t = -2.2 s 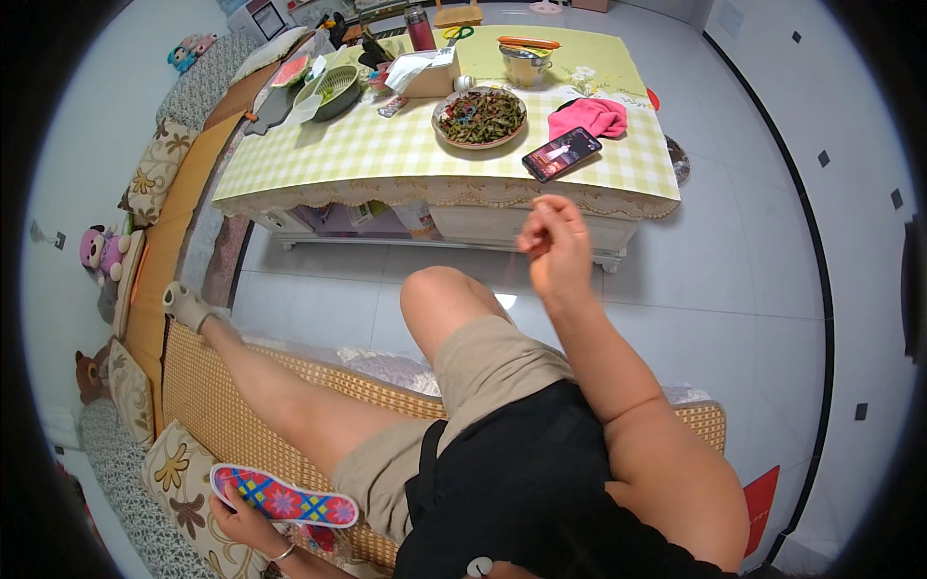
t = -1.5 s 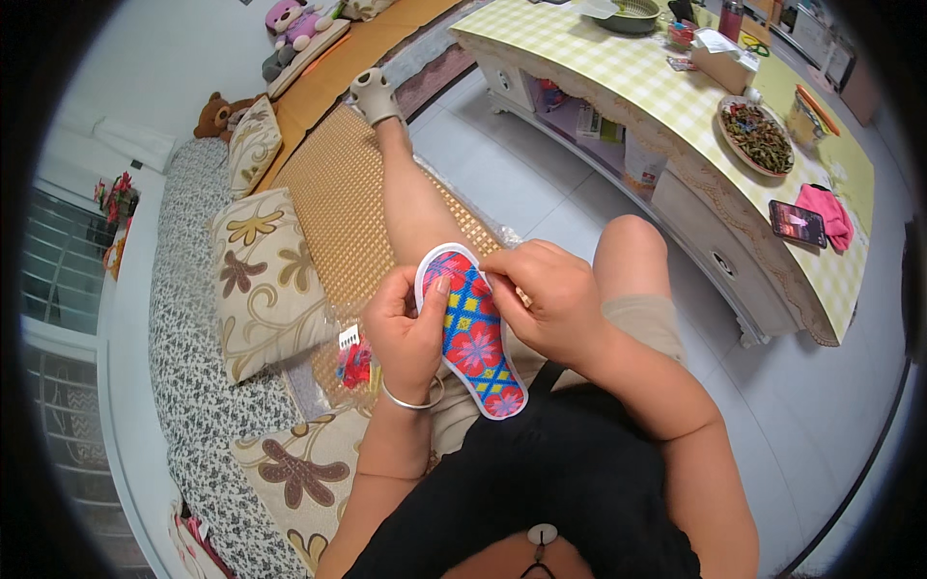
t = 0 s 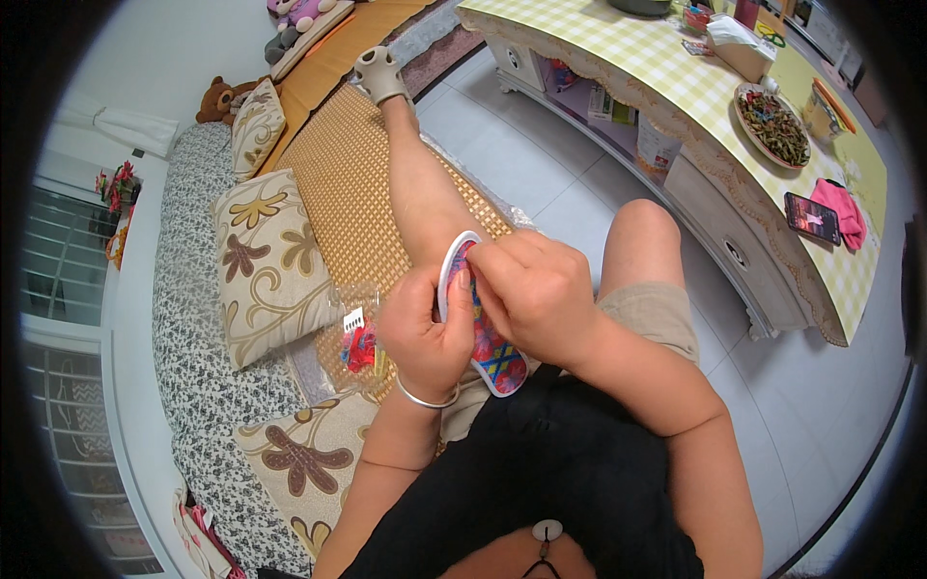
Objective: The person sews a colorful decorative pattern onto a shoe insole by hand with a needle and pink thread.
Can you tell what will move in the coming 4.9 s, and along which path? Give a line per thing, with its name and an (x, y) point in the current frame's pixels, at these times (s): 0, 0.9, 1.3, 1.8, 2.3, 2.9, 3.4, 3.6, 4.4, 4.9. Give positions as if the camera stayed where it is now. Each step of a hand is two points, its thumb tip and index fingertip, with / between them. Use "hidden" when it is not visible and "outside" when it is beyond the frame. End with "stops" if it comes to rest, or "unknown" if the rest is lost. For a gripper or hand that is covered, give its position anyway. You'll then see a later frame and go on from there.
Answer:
colorful embroidered insole: (482, 321) (493, 321) (502, 325) (385, 308) (431, 347) (430, 352) (458, 332) (462, 338) (383, 294) (421, 312)
needle with pink thread: (469, 253) (488, 261) (538, 226) (798, 245) (404, 271) (400, 275) (465, 238) (476, 235) (632, 185) (683, 179)
left hand: (460, 275)/(453, 279) (470, 287)/(472, 272) (471, 291)/(470, 281) (325, 262)/(331, 258) (415, 261)/(418, 275) (413, 274)/(425, 286) (436, 255)/(446, 250) (442, 264)/(449, 260) (357, 240)/(351, 241) (377, 257)/(378, 260)
right hand: (479, 273)/(490, 266) (499, 252)/(491, 252) (569, 193)/(561, 195) (814, 226)/(815, 225) (435, 272)/(425, 267) (422, 272)/(413, 269) (463, 245)/(452, 244) (473, 245)/(466, 245) (694, 159)/(683, 129) (694, 166)/(692, 146)

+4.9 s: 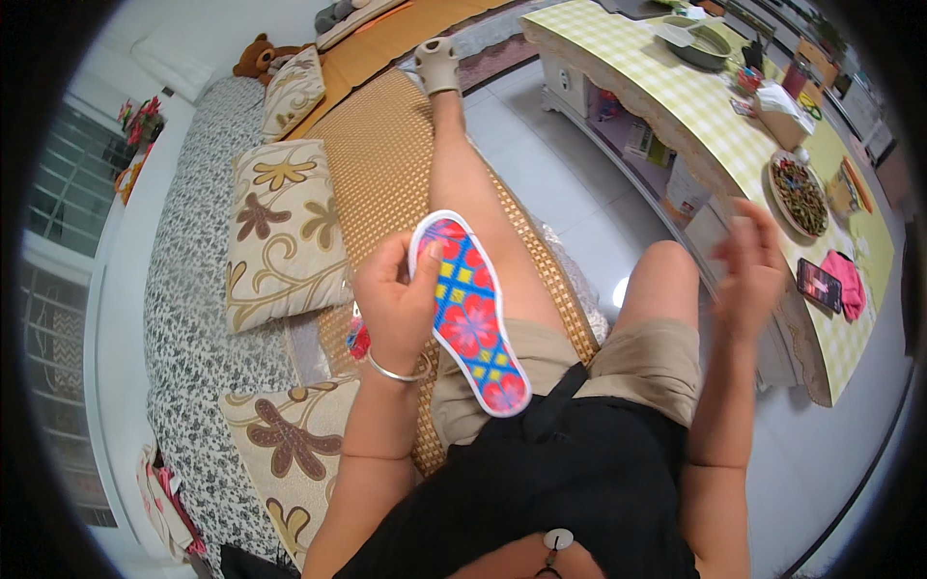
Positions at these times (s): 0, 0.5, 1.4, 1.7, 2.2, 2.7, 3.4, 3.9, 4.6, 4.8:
colorful embroidered insole: (468, 310) (506, 333) (507, 334) (507, 328) (519, 320) (531, 344) (495, 335) (493, 325) (515, 373) (520, 374)
needle with pink thread: (727, 232) (520, 252) (511, 263) (504, 259) (539, 264) (582, 237) (549, 270) (568, 381) (553, 310) (563, 309)
left hand: (434, 245)/(432, 248) (484, 266)/(484, 266) (489, 276)/(483, 277) (492, 277)/(482, 278) (492, 286)/(489, 282) (501, 307)/(500, 303) (484, 270)/(482, 271) (477, 264)/(473, 267) (529, 316)/(526, 314) (535, 316)/(532, 314)
right hand: (739, 222)/(740, 204) (535, 266)/(535, 253) (526, 285)/(535, 279) (524, 276)/(529, 267) (553, 266)/(547, 259) (609, 212)/(607, 205) (545, 282)/(555, 266) (583, 391)/(587, 394) (555, 318)/(534, 301) (561, 307)/(541, 288)

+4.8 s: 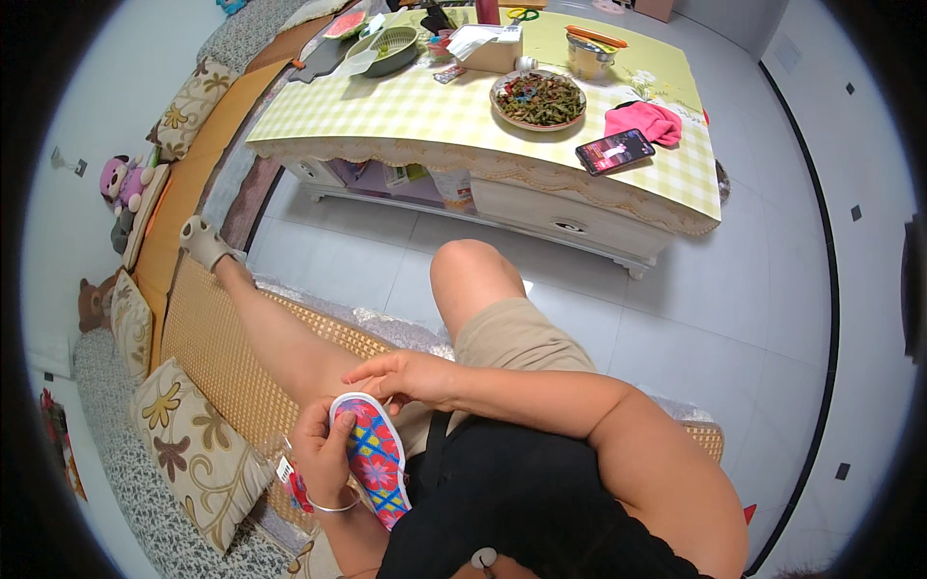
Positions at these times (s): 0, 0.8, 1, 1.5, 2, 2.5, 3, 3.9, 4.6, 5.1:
colorful embroidered insole: (374, 457) (335, 448) (288, 466) (311, 443) (326, 436) (319, 465) (321, 467) (332, 444) (330, 446) (323, 439)
needle with pink thread: (371, 386) (438, 347) (538, 272) (547, 240) (337, 360) (273, 434) (275, 435) (313, 377) (298, 382) (288, 406)
left hand: (348, 412)/(348, 410) (281, 405)/(281, 396) (217, 435)/(221, 429) (257, 412)/(261, 414) (282, 402)/(284, 404) (269, 429)/(287, 426) (280, 425)/(295, 424) (291, 398)/(295, 394) (296, 402)/(296, 401) (289, 402)/(285, 405)
right hand: (364, 388)/(347, 383) (438, 328)/(420, 316) (543, 236)/(531, 227) (554, 214)/(545, 215) (342, 355)/(339, 357) (284, 417)/(272, 416) (287, 426)/(275, 425) (314, 383)/(311, 386) (316, 382)/(300, 372) (310, 414)/(301, 410)

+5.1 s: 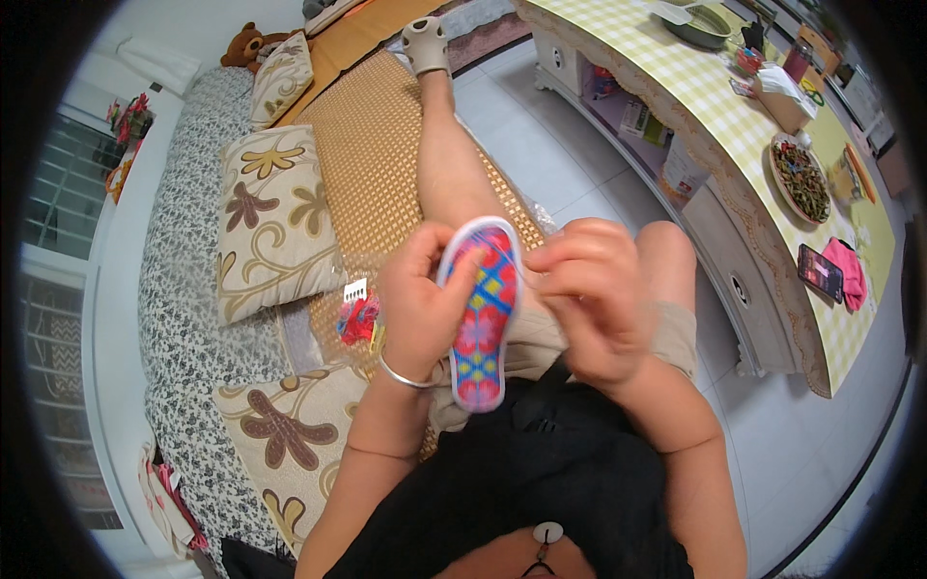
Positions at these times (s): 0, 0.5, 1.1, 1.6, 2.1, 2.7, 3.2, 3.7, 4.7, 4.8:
colorful embroidered insole: (482, 311) (382, 290) (481, 321) (483, 321) (495, 306) (496, 310) (457, 312) (379, 337) (443, 345) (444, 346)
needle with pink thread: (523, 265) (838, 268) (492, 244) (497, 236) (492, 228) (507, 260) (619, 230) (740, 258) (454, 277) (454, 275)
left hand: (477, 249)/(467, 249) (348, 240)/(342, 243) (456, 250)/(450, 244) (463, 248)/(454, 242) (476, 249)/(467, 249) (475, 270)/(472, 262) (430, 262)/(426, 254) (352, 252)/(364, 253) (442, 268)/(455, 280) (440, 264)/(455, 277)
right hand: (540, 292)/(541, 283) (862, 263)/(865, 256) (514, 252)/(509, 240) (511, 249)/(519, 242) (507, 250)/(516, 243) (514, 257)/(496, 252) (657, 198)/(657, 204) (769, 228)/(767, 222) (477, 282)/(475, 273) (482, 278)/(478, 269)

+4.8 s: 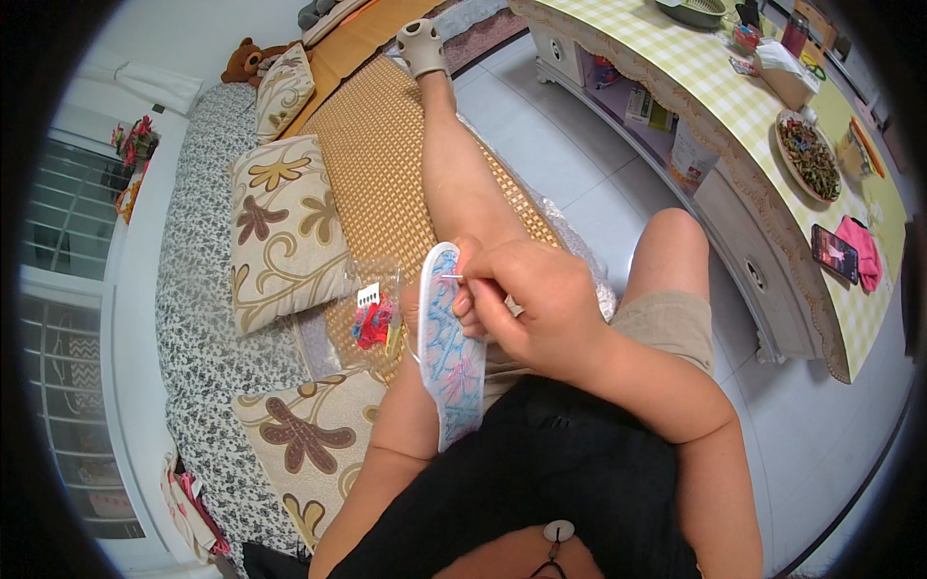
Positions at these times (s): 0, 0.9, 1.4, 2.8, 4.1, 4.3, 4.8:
colorful embroidered insole: (449, 347) (473, 322) (365, 305) (487, 319) (509, 323) (521, 334) (340, 328)
needle with pink thread: (452, 276) (485, 251) (857, 249) (499, 248) (528, 268) (528, 277) (801, 263)
left hand: (441, 266)/(457, 278) (481, 252)/(475, 245) (350, 252)/(340, 255) (475, 259)/(464, 260) (495, 285)/(489, 276) (513, 307)/(508, 294) (276, 270)/(277, 263)
right hand: (481, 278)/(475, 270) (511, 253)/(505, 231) (875, 233)/(874, 240) (517, 262)/(520, 252) (530, 262)/(519, 266) (539, 250)/(531, 254) (809, 247)/(812, 250)

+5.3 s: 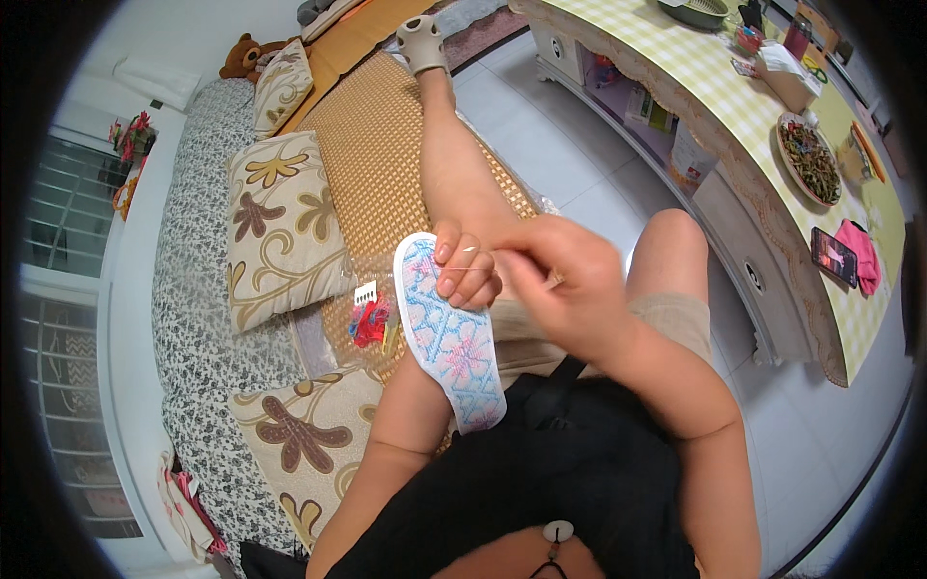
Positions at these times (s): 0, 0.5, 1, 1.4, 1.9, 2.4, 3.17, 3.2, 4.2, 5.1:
colorful embroidered insole: (450, 333) (452, 341) (452, 344) (465, 332) (477, 334) (455, 345) (473, 331) (474, 332) (478, 333) (431, 291)
needle with pink thread: (475, 252) (440, 273) (440, 276) (488, 252) (521, 257) (458, 277) (508, 255) (511, 255) (524, 247) (730, 194)
left hand: (412, 252)/(435, 261) (428, 260)/(448, 270) (436, 264)/(454, 274) (458, 254)/(460, 244) (485, 261)/(484, 247) (439, 264)/(460, 270) (476, 255)/(483, 242) (479, 254)/(484, 242) (489, 255)/(485, 249) (413, 230)/(406, 229)
right hand: (515, 249)/(509, 240) (457, 279)/(451, 267) (458, 279)/(453, 270) (501, 252)/(495, 245) (519, 260)/(512, 257) (480, 280)/(471, 276) (515, 254)/(508, 253) (517, 253)/(510, 252) (522, 246)/(512, 242) (809, 193)/(803, 175)

